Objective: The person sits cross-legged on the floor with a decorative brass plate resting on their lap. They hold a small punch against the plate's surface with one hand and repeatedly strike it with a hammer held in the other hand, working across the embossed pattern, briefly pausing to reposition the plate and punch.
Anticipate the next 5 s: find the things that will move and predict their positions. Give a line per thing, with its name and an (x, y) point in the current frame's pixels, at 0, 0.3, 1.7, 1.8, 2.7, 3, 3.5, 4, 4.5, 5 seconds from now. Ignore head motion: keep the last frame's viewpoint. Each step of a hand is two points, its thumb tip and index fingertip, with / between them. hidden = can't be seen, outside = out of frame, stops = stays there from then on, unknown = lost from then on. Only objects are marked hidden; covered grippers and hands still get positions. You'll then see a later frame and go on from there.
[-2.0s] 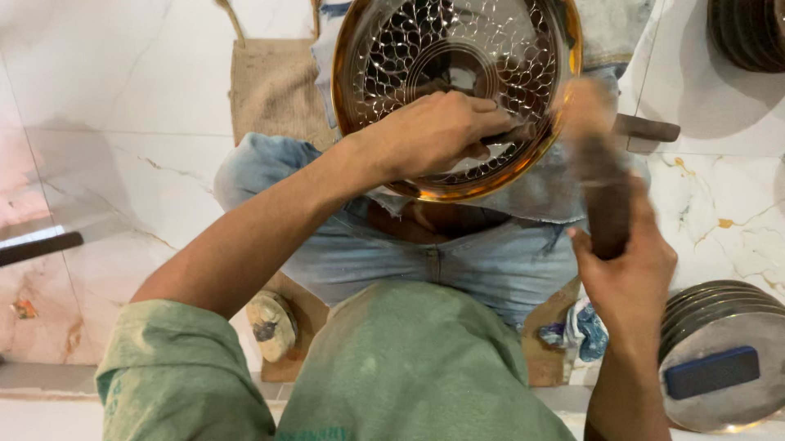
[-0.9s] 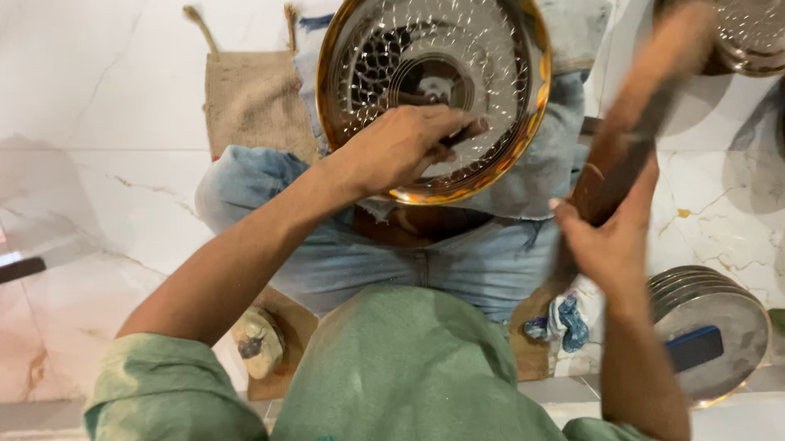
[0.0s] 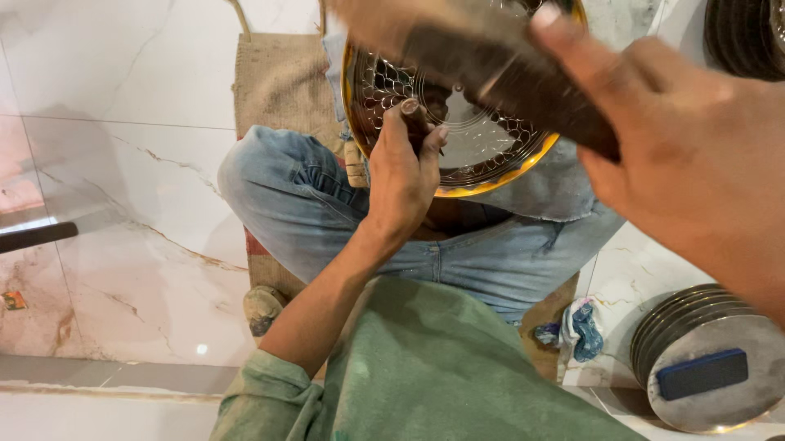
small metal punch: (417, 125) (417, 125) (509, 126) (503, 133) (457, 110) (420, 117) (413, 126) (415, 143) (463, 107) (509, 150)
wooden bat mallet: (503, 71) (636, 46) (592, 242) (591, 229) (568, 110) (501, 44) (491, 64) (499, 108) (601, 80) (624, 213)
left hand: (441, 131)/(419, 116) (445, 129)/(422, 116) (481, 154)/(520, 120) (482, 156)/(528, 126) (465, 131)/(462, 96) (435, 131)/(421, 111) (443, 132)/(421, 119) (435, 134)/(417, 118) (468, 132)/(468, 102) (496, 167)/(516, 145)
right hand: (594, 143)/(558, 44) (556, 71)/outside (534, 261)/(605, 234) (537, 256)/(614, 220) (619, 163)/(624, 78) (584, 127)/(520, 20) (584, 136)/(518, 41) (586, 148)/(500, 32) (622, 144)/(635, 60) (562, 235)/(633, 199)

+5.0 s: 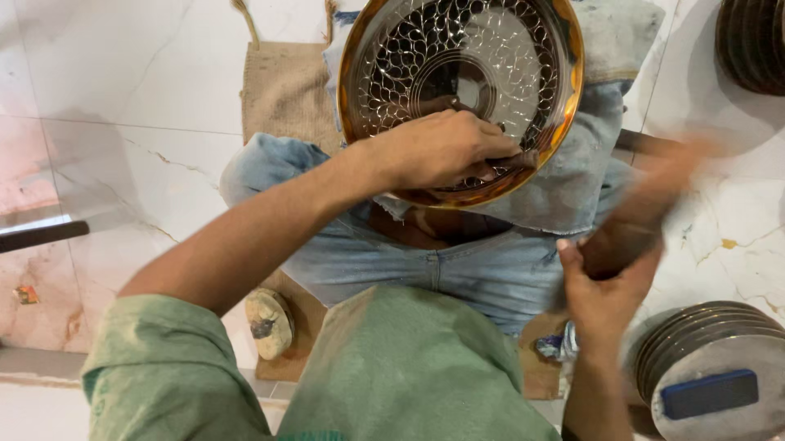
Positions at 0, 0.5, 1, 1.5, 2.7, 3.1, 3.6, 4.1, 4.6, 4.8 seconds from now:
small metal punch: (510, 160) (413, 31) (472, 88) (517, 106) (529, 132) (528, 122) (453, 94) (449, 107) (513, 129) (520, 142)
wooden bat mallet: (628, 227) (623, 206) (706, 190) (717, 179) (592, 219) (674, 199) (586, 54) (563, 102) (623, 171) (587, 194)
left hand: (497, 177)/(518, 156) (450, 64)/(446, 25) (482, 123)/(481, 73) (500, 134)/(532, 91) (500, 153)/(549, 130) (496, 144)/(545, 112) (466, 116)/(457, 89) (464, 120)/(456, 85) (493, 151)/(533, 118) (494, 152)/(537, 129)
right hand: (565, 247)/(637, 213) (536, 228)/(619, 203) (643, 184)/outside (633, 183)/outside (558, 256)/(627, 223) (595, 219)/(726, 187) (626, 143)/(590, 27) (640, 162)/(607, 49) (594, 224)/(653, 164) (575, 242)/(652, 197)

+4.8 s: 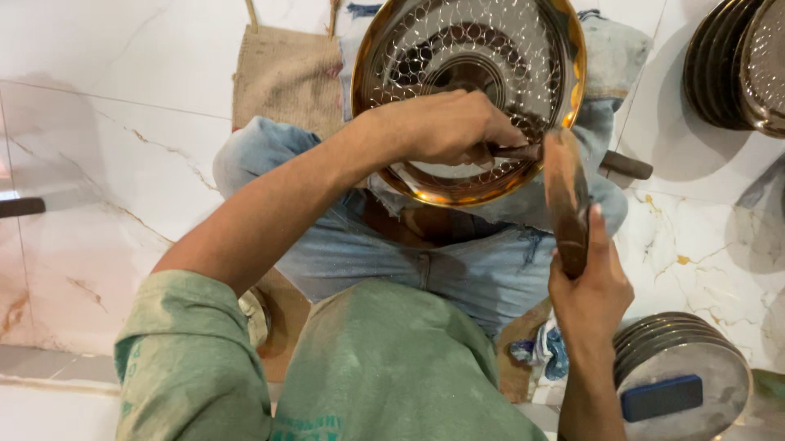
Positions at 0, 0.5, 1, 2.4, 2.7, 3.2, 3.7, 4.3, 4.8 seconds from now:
small metal punch: (513, 152) (517, 134) (489, 105) (509, 151) (495, 112) (484, 118) (400, 139) (436, 126) (498, 146)
wooden bat mallet: (568, 206) (644, 191) (644, 92) (644, 197) (632, 184) (574, 140) (476, 106) (515, 101) (577, 172)
left hand: (488, 159)/(529, 140) (493, 153)/(540, 123) (478, 128)/(496, 90) (491, 166)/(528, 142) (482, 140)/(511, 93) (474, 137)/(497, 99) (427, 140)/(407, 125) (450, 138)/(439, 121) (486, 163)/(503, 133)
right hand: (554, 251)/(627, 213) (576, 229)/(676, 192) (624, 180)/(653, 87) (573, 245)/(624, 191) (576, 242)/(660, 197) (593, 189)/(640, 123) (552, 149)/(482, 66) (596, 144)/(538, 70) (597, 223)/(646, 172)

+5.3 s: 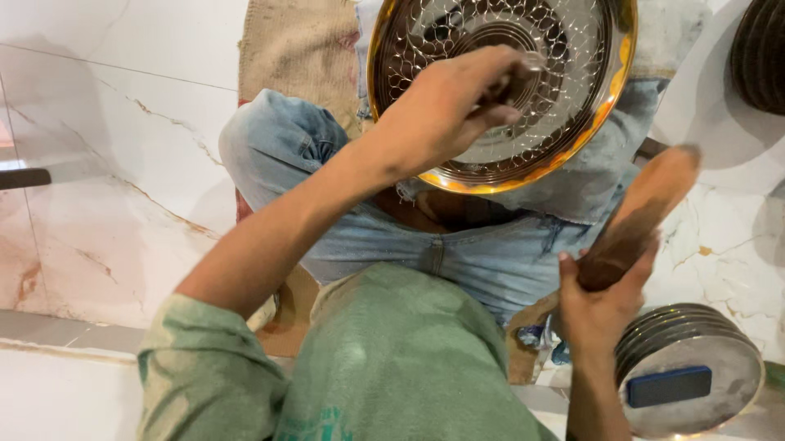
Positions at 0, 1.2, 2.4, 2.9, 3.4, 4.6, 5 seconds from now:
small metal punch: (509, 77) (420, 117) (536, 193) (539, 188) (451, 124) (523, 135) (527, 190)
wooden bat mallet: (623, 235) (508, 98) (556, 288) (554, 281) (711, 204) (614, 163) (576, 251)
left hand: (516, 121)/(533, 74) (442, 118)/(422, 104) (503, 194)/(549, 198) (512, 192)/(543, 187) (479, 137)/(460, 103) (508, 158)/(537, 120) (501, 198)/(531, 190)
right hand: (562, 255)/(654, 231) (622, 151)/(515, 64) (518, 307)/(548, 289) (536, 309)/(555, 287) (596, 224)/(675, 184) (634, 224)/(667, 160) (539, 270)/(610, 254)

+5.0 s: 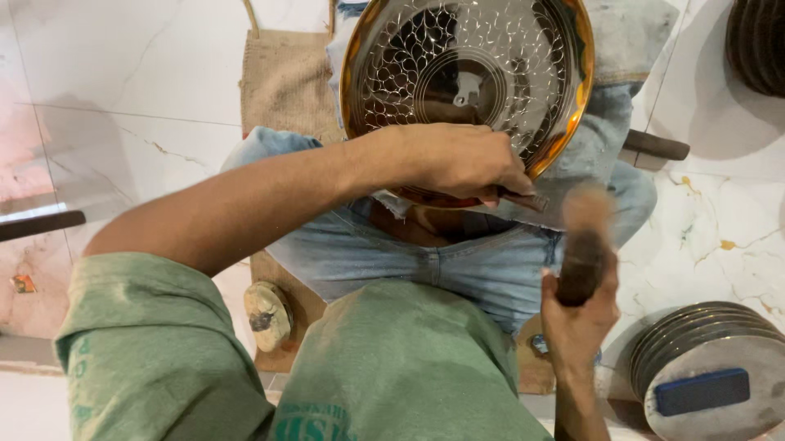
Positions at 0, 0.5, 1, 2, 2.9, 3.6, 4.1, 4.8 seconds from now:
small metal punch: (520, 198) (546, 173) (531, 188) (426, 138) (522, 194) (531, 175) (475, 123) (435, 139)
wooden bat mallet: (583, 255) (581, 267) (608, 253) (517, 50) (626, 264) (613, 220) (596, 118) (499, 87)
left hand: (495, 208)/(525, 198) (514, 193)/(556, 173) (505, 198)/(542, 190) (453, 148)/(435, 132) (499, 204)/(534, 193) (507, 188)/(542, 173) (470, 148)/(480, 108) (453, 148)/(436, 126)
right hand: (547, 275)/(616, 256) (527, 282)/(598, 262) (557, 272)/(633, 247) (550, 121)/outside (553, 269)/(618, 245) (584, 247)/(665, 218) (651, 182)/(657, 82) (584, 123)/(514, 18)

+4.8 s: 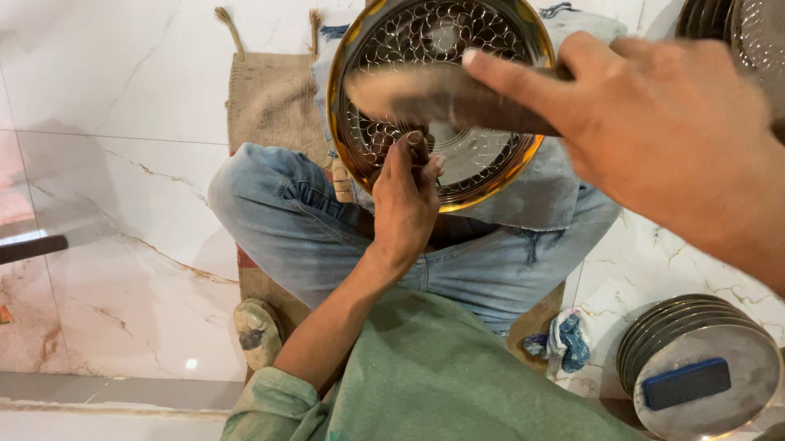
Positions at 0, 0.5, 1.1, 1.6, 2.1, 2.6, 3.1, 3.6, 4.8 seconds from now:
small metal punch: (417, 151) (478, 150) (492, 128) (509, 171) (469, 136) (410, 152) (416, 151) (473, 140) (484, 129)
wooden bat mallet: (472, 98) (585, 164) (619, 250) (656, 231) (607, 112) (512, 104) (491, 114) (633, 112) (596, 134)
left hand: (435, 159)/(417, 138) (474, 168)/(496, 130) (486, 161)/(514, 110) (484, 186)/(526, 167) (470, 157)/(480, 117) (432, 155)/(411, 148) (436, 152)/(420, 140) (469, 162)/(480, 131) (474, 152)/(495, 117)
right hand: (551, 128)/(481, 36) (602, 188)/(640, 111) (550, 261)/(631, 251) (585, 239)/(690, 233) (604, 166)/(646, 76) (587, 135)/(515, 54) (595, 141)/(508, 66) (600, 177)/(662, 121) (603, 194)/(643, 130)

